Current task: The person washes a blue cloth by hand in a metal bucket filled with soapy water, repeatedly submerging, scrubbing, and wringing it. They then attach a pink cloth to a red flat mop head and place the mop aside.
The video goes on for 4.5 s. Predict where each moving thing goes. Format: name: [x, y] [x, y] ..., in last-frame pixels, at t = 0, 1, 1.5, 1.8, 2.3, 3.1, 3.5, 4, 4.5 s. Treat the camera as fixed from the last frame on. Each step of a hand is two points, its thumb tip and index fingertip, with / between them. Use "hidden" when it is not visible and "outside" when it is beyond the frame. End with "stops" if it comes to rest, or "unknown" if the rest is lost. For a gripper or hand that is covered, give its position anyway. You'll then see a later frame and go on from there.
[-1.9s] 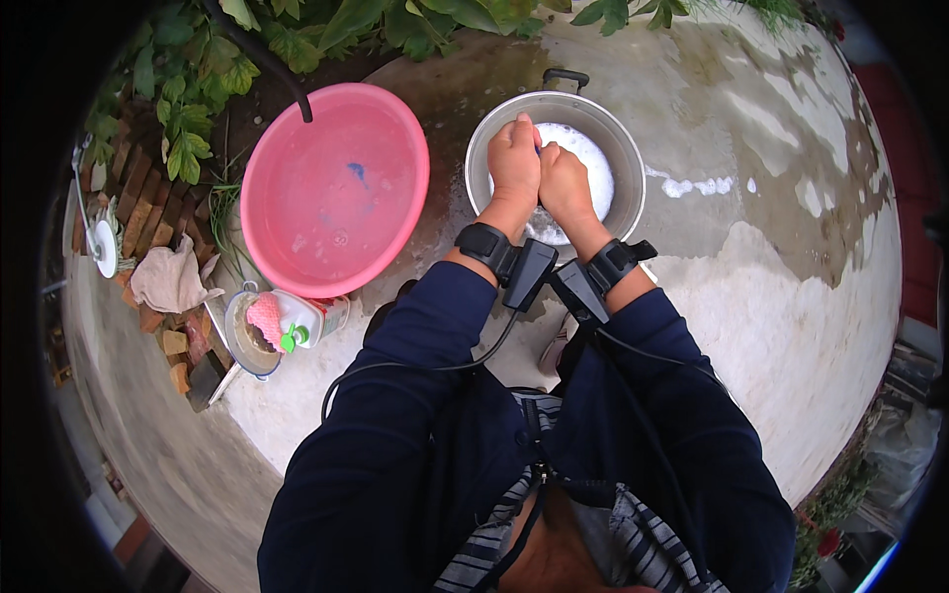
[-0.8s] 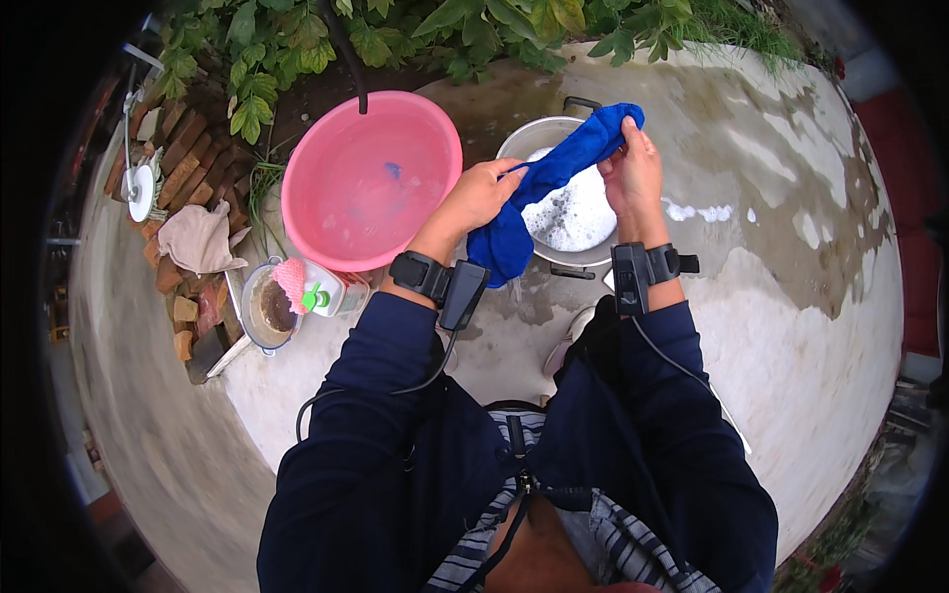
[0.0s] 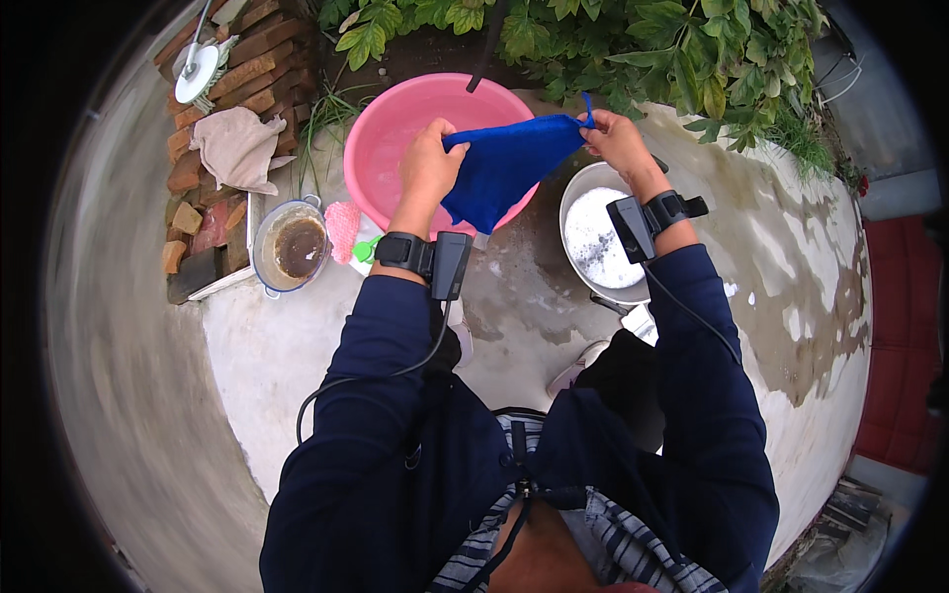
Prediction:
blue cloth: [504, 165] [447, 162] [465, 172] [516, 153] [657, 193] [661, 193] [681, 207] [637, 203] [630, 207]
left hand: [462, 149]/[453, 141] [420, 168]/[412, 160] [440, 177]/[434, 168] [495, 175]/[489, 140] [640, 183]/[642, 164] [661, 159]/[667, 170] [659, 162]/[666, 177] [656, 185]/[655, 179] [645, 167]/[632, 177]
right hand: [580, 130]/[574, 122] [456, 226]/[451, 208] [492, 185]/[484, 188] [544, 138]/[528, 139] [697, 216]/[687, 201] [665, 195]/[647, 197] [701, 204]/[668, 188] [625, 217]/[629, 221] [612, 235]/[646, 197]

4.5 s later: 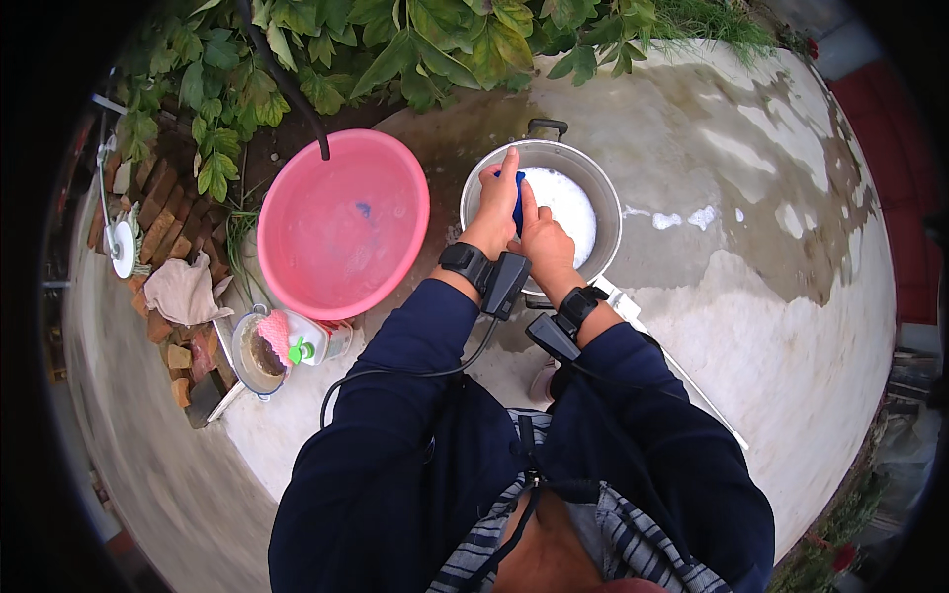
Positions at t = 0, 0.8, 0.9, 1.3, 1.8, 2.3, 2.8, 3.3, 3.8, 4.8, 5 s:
blue cloth: [519, 202] [497, 209] [491, 212] [475, 212] [501, 273] [524, 239] [502, 234] [501, 238] [491, 232] [501, 245] [507, 210]
left hand: [514, 153]/[513, 165] [513, 154]/[520, 160] [508, 160]/[513, 165] [469, 171]/[476, 181] [531, 209]/[537, 223] [414, 171]/[493, 164] [513, 169]/[519, 179] [508, 183]/[512, 192] [472, 170]/[492, 187] [512, 203]/[512, 202] [515, 207]/[510, 204]
right hand: [511, 241]/[531, 183] [484, 235]/[486, 234] [482, 234]/[492, 229] [491, 236]/[501, 217] [492, 268]/[486, 272] [557, 228]/[522, 258] [487, 257]/[488, 262] [482, 248]/[494, 242] [492, 262]/[504, 216] [480, 268]/[491, 271] [487, 265]/[506, 254]

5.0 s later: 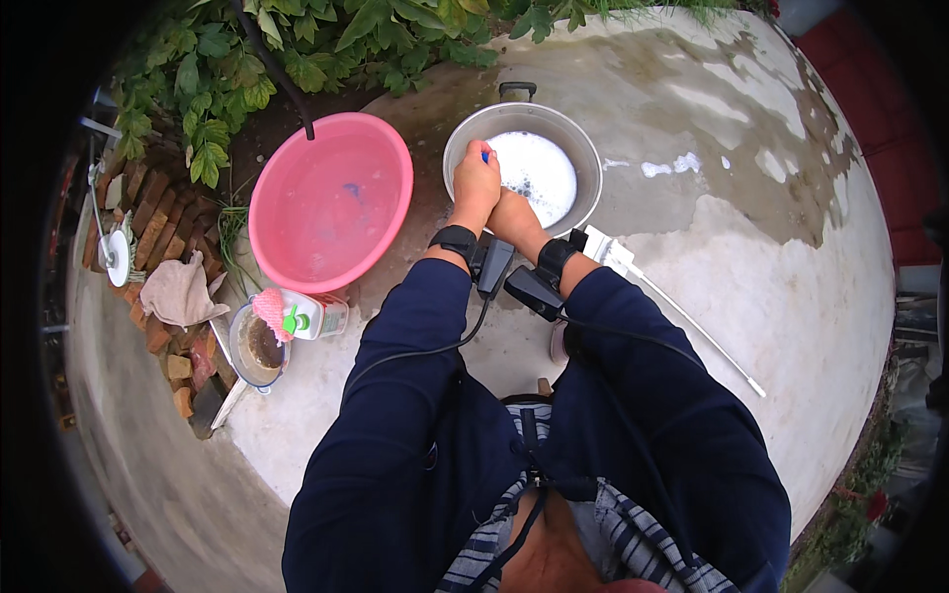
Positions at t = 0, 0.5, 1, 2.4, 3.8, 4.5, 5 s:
blue cloth: [485, 157] [481, 205] [470, 207] hidden [503, 140] [473, 162] [484, 165]
left hand: [492, 152]/[487, 151] [496, 138]/[496, 148] [364, 163]/[461, 152] [492, 150]/[497, 158] [523, 140]/[510, 137] [458, 118]/[465, 133] [423, 120]/[501, 103]
right hand: [472, 211]/[490, 202] [474, 218]/[475, 189] [513, 200]/[434, 218] [470, 210]/[481, 202] [477, 193]/[484, 184] [485, 197]/[488, 148] [508, 194]/[474, 204]

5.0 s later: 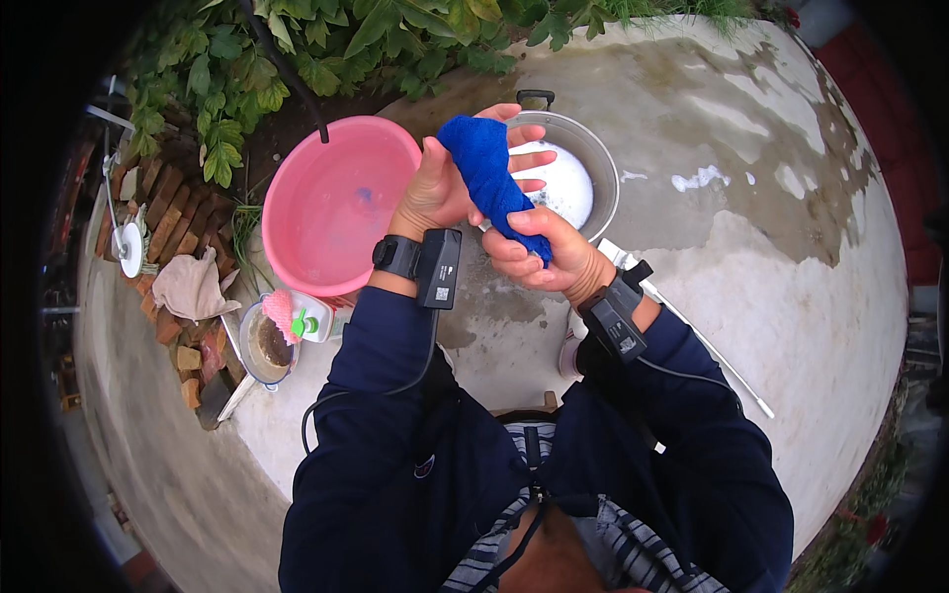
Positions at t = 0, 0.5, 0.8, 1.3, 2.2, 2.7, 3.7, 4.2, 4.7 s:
blue cloth: [491, 181] [502, 162] [482, 156] [483, 178] [502, 179] [489, 156] [485, 231] [487, 201] [487, 210]
left hand: [426, 134]/[511, 114] [524, 155]/[512, 146] [503, 150]/[491, 147] [472, 142]/[477, 158] [536, 158]/[532, 141] [501, 152]/[493, 146] [491, 166]/[518, 185] [447, 114]/[486, 118] [493, 151]/[504, 159]
right hand: [515, 212]/[480, 220] [479, 219]/[490, 211] [494, 207]/[505, 189] [495, 200]/[501, 171] [483, 236]/[483, 238] [472, 211]/[481, 206] [493, 236]/[491, 241] [518, 211]/[477, 230] [475, 233]/[481, 234]

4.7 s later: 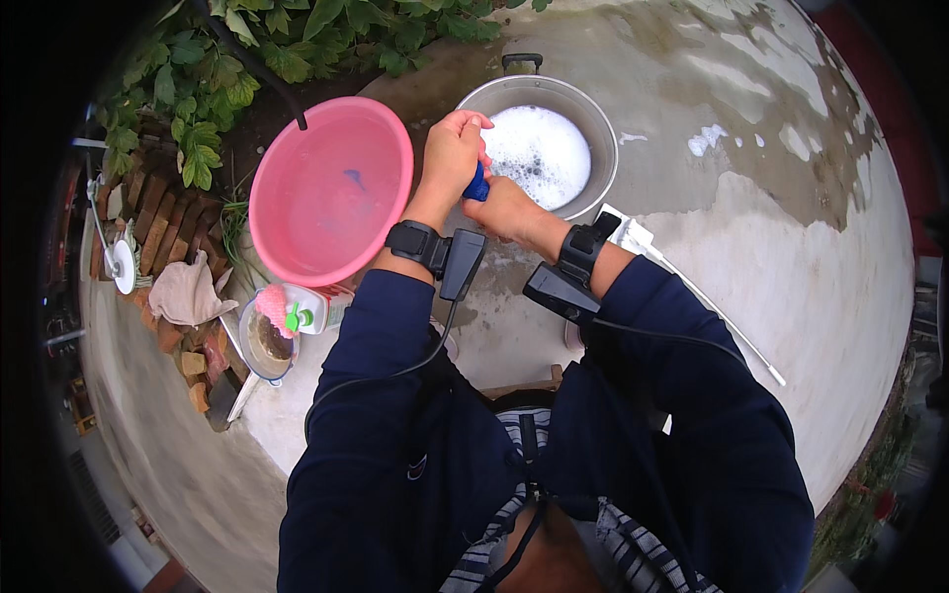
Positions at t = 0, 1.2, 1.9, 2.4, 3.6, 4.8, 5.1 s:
blue cloth: [476, 184] [473, 145] [473, 137] [484, 137] [445, 191] [469, 198] [469, 183]
left hand: [477, 120]/[490, 128] [433, 90]/[450, 107] [501, 119]/[483, 98] [493, 139]/[472, 124] [347, 168]/[449, 117] [467, 125]/[476, 150] [456, 107]/[469, 137]
right hand: [465, 209]/[472, 209] [482, 188]/[489, 133] [455, 199]/[465, 197] [474, 188]/[480, 177] [503, 205]/[435, 218] [456, 214]/[468, 207] [454, 202]/[469, 186]

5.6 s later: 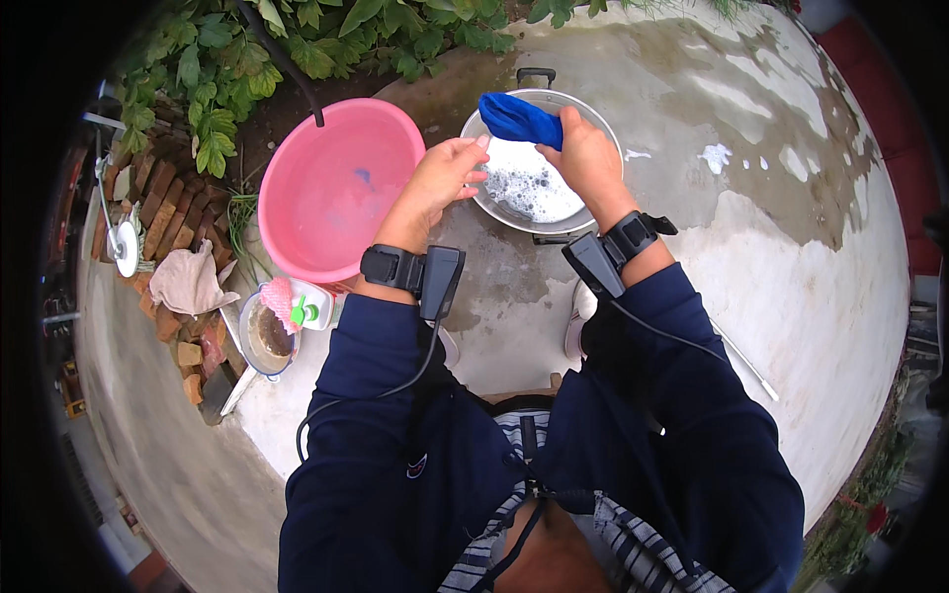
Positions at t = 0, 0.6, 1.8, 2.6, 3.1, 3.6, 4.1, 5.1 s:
blue cloth: [523, 122] [485, 150] [494, 170] [494, 191] [493, 165] [427, 179] [483, 207] [461, 211]
left hand: [487, 137]/[486, 148] [463, 121]/[473, 120] [477, 137]/[499, 130] [498, 142]/[521, 129] [478, 123]/[491, 105] [447, 150]/[442, 113] [568, 177]/[566, 136] [510, 194]/[506, 157]
right hand: [540, 149]/[561, 123] [497, 133]/[497, 113] [487, 130]/[463, 146] [529, 117]/[498, 61] [513, 113]/[471, 64] [539, 95]/[434, 91] [526, 71]/[474, 56] [460, 147]/[432, 106]

